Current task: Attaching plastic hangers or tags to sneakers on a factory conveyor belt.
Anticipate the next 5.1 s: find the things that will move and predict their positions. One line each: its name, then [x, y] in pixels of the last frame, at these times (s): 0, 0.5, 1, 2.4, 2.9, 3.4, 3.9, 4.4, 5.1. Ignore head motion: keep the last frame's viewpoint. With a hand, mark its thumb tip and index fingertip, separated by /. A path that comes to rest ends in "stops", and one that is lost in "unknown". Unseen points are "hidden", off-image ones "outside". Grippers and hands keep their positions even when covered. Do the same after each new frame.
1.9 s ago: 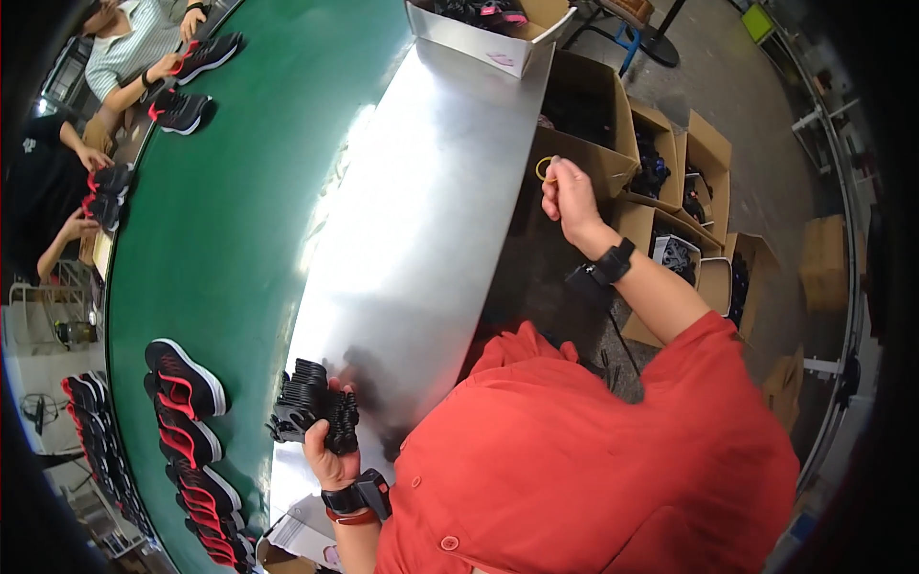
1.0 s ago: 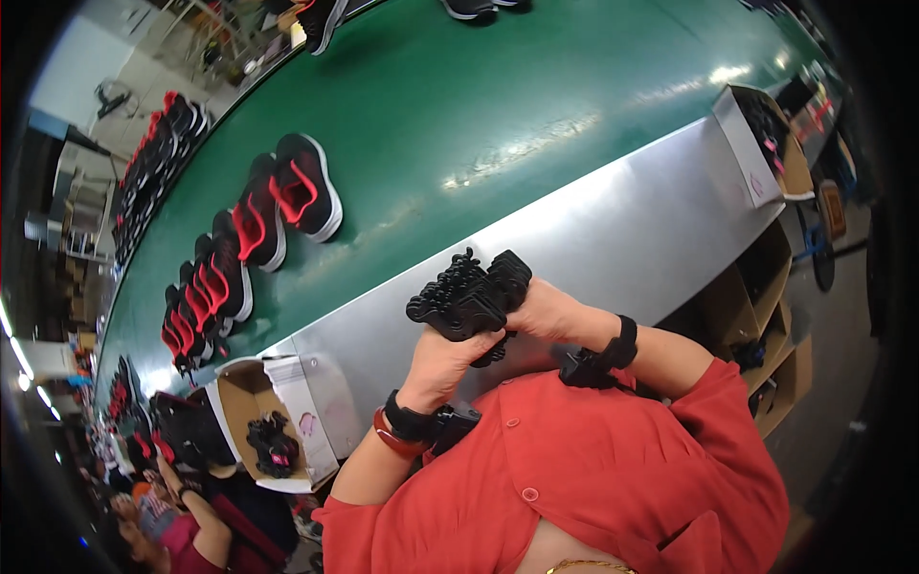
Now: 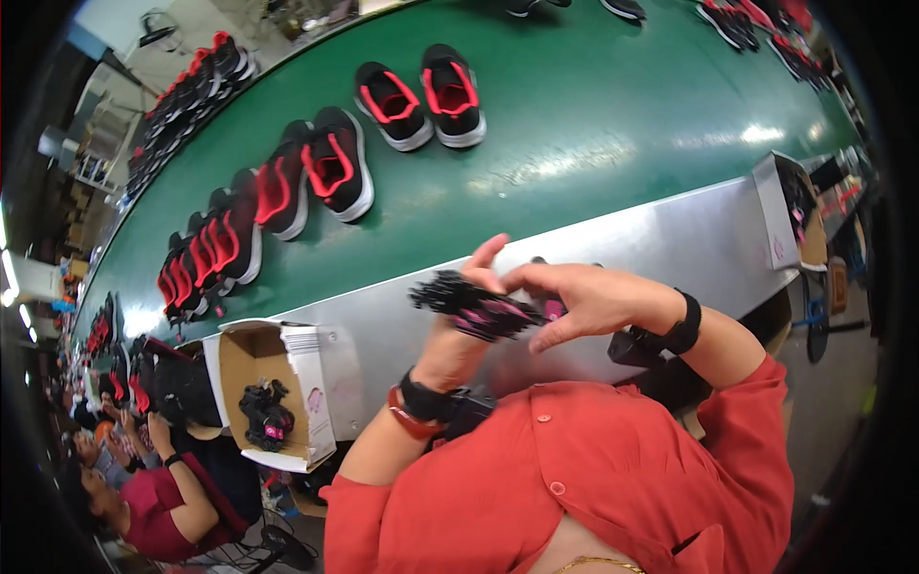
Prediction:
bunch of black plastic hangers: [474, 304] [526, 254] [584, 233] [576, 239] stops
black and red sneaker: [283, 184] [283, 184] [273, 174] [334, 178] [359, 148] [339, 165] [318, 175] [332, 179] [318, 184]
black and red sneaker: [340, 164] [340, 164] [326, 175] [383, 135] [415, 147] [415, 147] [415, 147] [415, 147] [374, 149]
black and red sneaker: [392, 106] [392, 106] [392, 106] [438, 116] [466, 115] stops
black and red sneaker: [452, 95] [452, 95] [452, 95] [479, 81] [523, 101] stops
black hanger with pink tag: hidden hidden hidden hidden hidden [576, 232] [381, 226] [357, 218] [354, 196]
left hand: [508, 313]/[493, 292] [469, 304]/[459, 238] [332, 223]/[310, 198] [420, 178]/[406, 168] [395, 205]/[380, 159] [371, 235]/[371, 224] [372, 243]/[370, 230] [361, 230]/[364, 210] [355, 236]/[369, 220]
right hand: [536, 344]/[511, 287] [572, 268]/[549, 249] [621, 253]/[613, 236] [506, 136]/[501, 114] [578, 232]/[560, 190] [615, 255]/[608, 239] [429, 242]/[427, 240] [400, 228]/[392, 234] [414, 200]/[405, 178]

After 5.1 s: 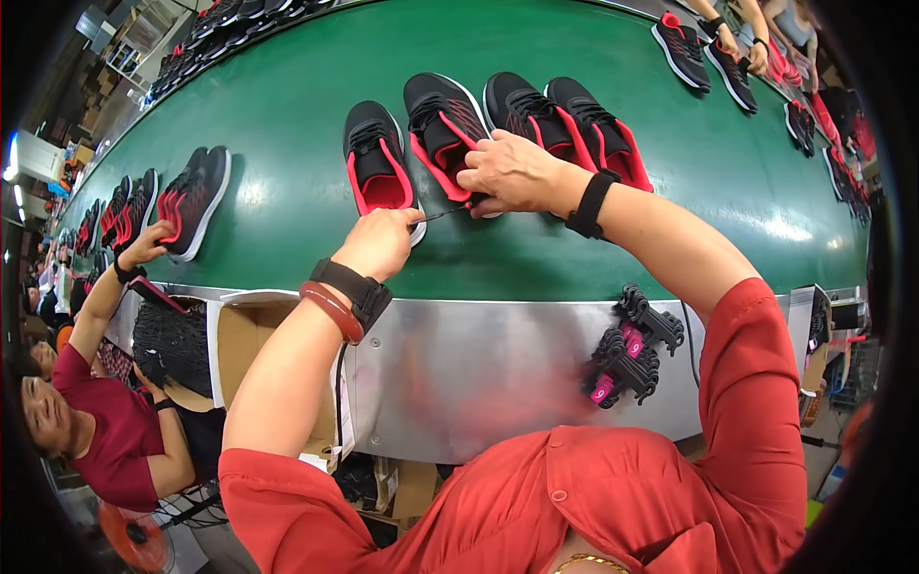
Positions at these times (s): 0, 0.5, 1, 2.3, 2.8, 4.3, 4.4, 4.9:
black and red sneaker: [379, 165] [362, 159] [156, 178] stops
black and red sneaker: [447, 139] [402, 145] [201, 171] stops
black and red sneaker: [534, 126] [534, 126] [503, 143] [473, 137] [411, 145] [265, 153] stops
black and red sneaker: [600, 133] [600, 133] [600, 133] [600, 133] [473, 136] [324, 137] stops
black and red sneaker: hidden hidden hidden [603, 160] [603, 160] [603, 160] [481, 138] [424, 127]
black hanger with pink tag: [442, 214] [392, 221] [173, 235] stops
black hanger with pink tag: hidden hidden hidden [498, 236] [456, 190] [276, 228] stops
left hand: [401, 234]/[419, 218] [350, 255]/[392, 218] [512, 203]/[520, 172] [459, 225]/[494, 186] [395, 214]/[417, 198] [479, 193]/[504, 163] [459, 190]/[477, 168] [420, 225]/[432, 219]
right hand: [477, 214]/[475, 186] [454, 197]/[430, 158] [641, 338]/[644, 310] [496, 258]/[488, 251] [516, 184]/[509, 175] [593, 321]/[597, 291] [569, 344]/[575, 311] [551, 314]/[555, 305]

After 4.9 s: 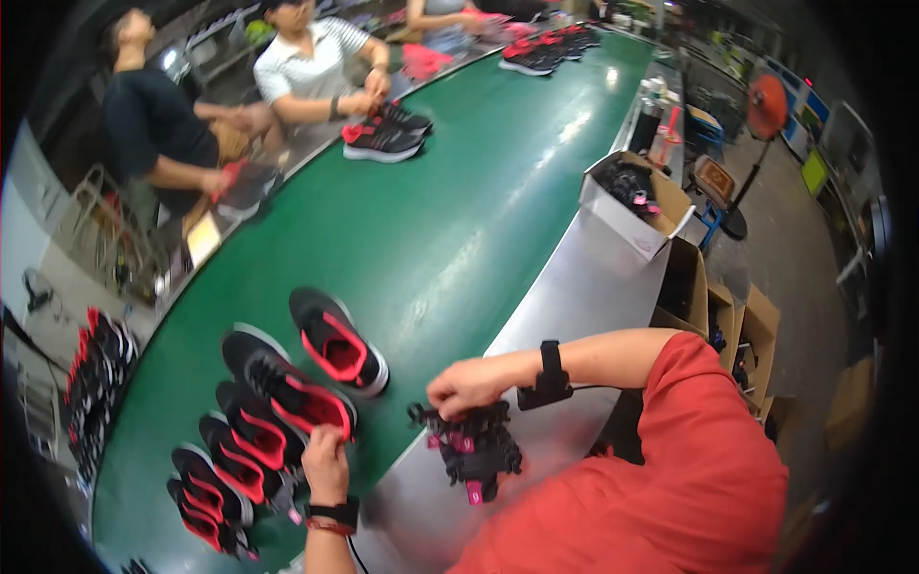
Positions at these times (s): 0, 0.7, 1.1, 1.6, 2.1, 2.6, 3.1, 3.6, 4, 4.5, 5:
black and red sneaker: [287, 385] [272, 398] [269, 405] [265, 416] [256, 433] [237, 441] [231, 441] [241, 461] stops
black and red sneaker: [339, 342] [339, 342] [339, 342] [339, 342] [289, 382] [268, 378] [266, 397] [267, 429] stops
black hanger with pink tag: [431, 419] [365, 441] [365, 445] [331, 477] [303, 436] [302, 440] [312, 455] [291, 500] stops
right hand: [449, 417]/[449, 409] [375, 442]/[368, 430] [372, 446]/[368, 435] [337, 471]/[321, 465] [339, 426]/[320, 408] [321, 425]/[307, 400] [315, 429]/[295, 412] unknown

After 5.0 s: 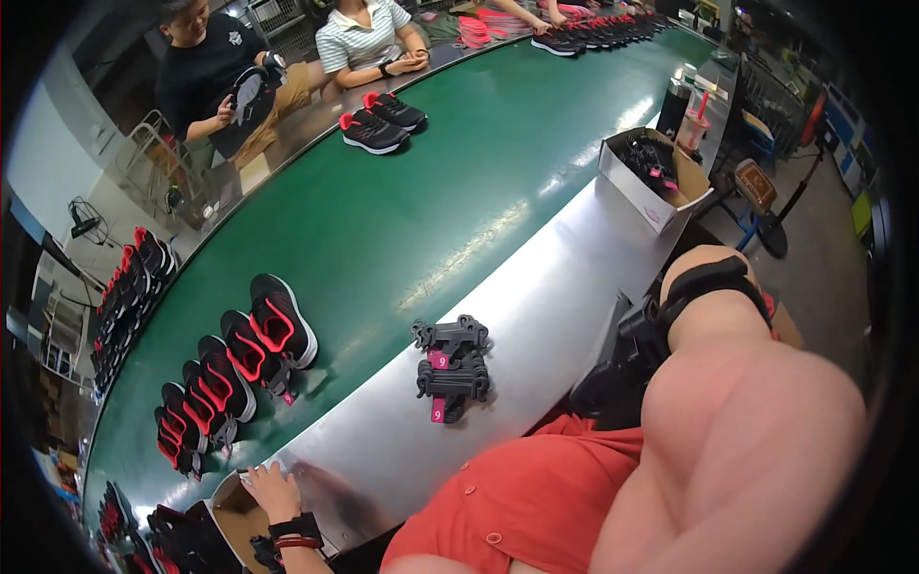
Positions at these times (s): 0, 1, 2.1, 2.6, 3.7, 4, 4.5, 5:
black and red sneaker: hidden hidden hidden hidden [200, 319] [200, 319] [237, 323] [212, 317]
left hand: [292, 478]/[276, 464] [400, 411]/[394, 385] [411, 409]/[397, 379] unknown
right hand: [634, 494]/[603, 509] [622, 459]/[590, 476] [446, 478]/[435, 501] [393, 484]/[395, 504] [387, 435]/[403, 461] [397, 458]/[419, 483] [491, 345]/[467, 316] [490, 342]/[479, 324]

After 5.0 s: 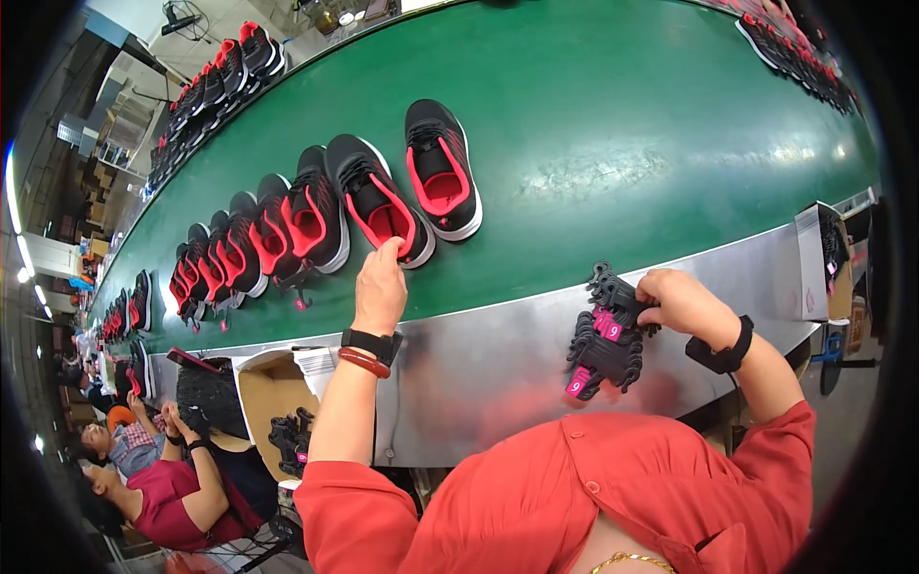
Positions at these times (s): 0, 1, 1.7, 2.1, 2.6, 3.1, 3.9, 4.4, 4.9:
black and red sneaker: [378, 199] [320, 221] [265, 288] [268, 274] [291, 245] [287, 252] [284, 244] [311, 237] [285, 247]
black and red sneaker: [442, 168] [442, 168] [442, 168] [423, 170] [403, 168] [410, 157] [376, 175] [333, 223] [333, 223]
black hanger with pink tag: [629, 297] [415, 298] [339, 330] [350, 286] [350, 262] [356, 268] [335, 262] [368, 289] [314, 322]
left hand: [398, 264]/[401, 244] [399, 275]/[405, 265] [383, 257]/[386, 232] [398, 262]/[398, 239] [366, 269]/[375, 255] [367, 269]/[377, 258] [356, 257]/[368, 239] [392, 266]/[392, 227] [507, 293]/[514, 268]
right hand: [644, 322]/[644, 297] [449, 296]/[442, 291] [417, 269]/[428, 281] [443, 201]/[414, 189] [418, 234]/[422, 201] [421, 247]/[422, 218] [407, 216]/[406, 194] [506, 218]/[475, 186] [660, 303]/[651, 260]

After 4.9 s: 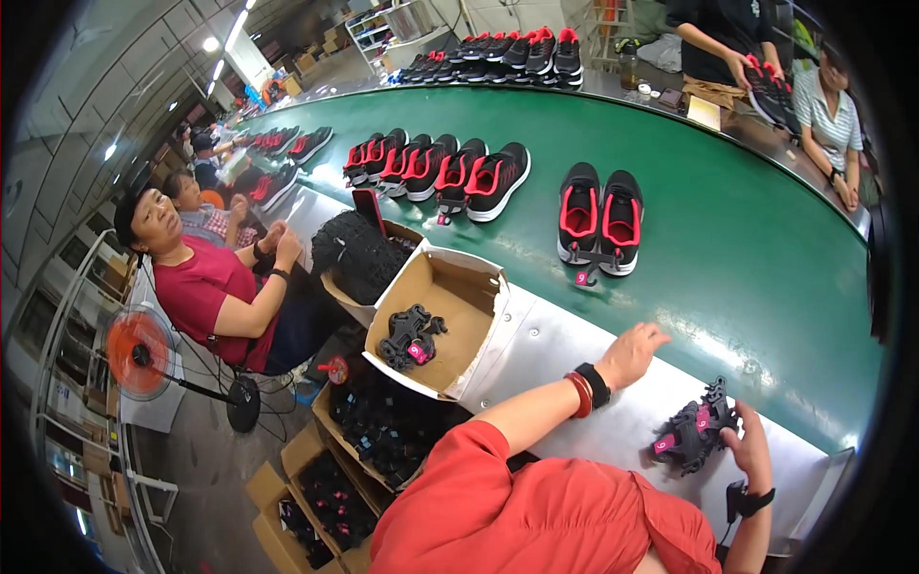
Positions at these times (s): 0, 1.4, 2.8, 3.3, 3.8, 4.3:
left hand: [649, 352]/[666, 339] [629, 334]/[636, 338] [631, 340]/[640, 344] [634, 342]/[642, 346] [632, 340]/[640, 343] [639, 343]/[647, 347]
right hand: [724, 440]/[739, 406] [700, 428]/[707, 415] [707, 433]/[712, 422] [703, 435]/[710, 426] [705, 431]/[713, 424] [710, 431]/[718, 425]

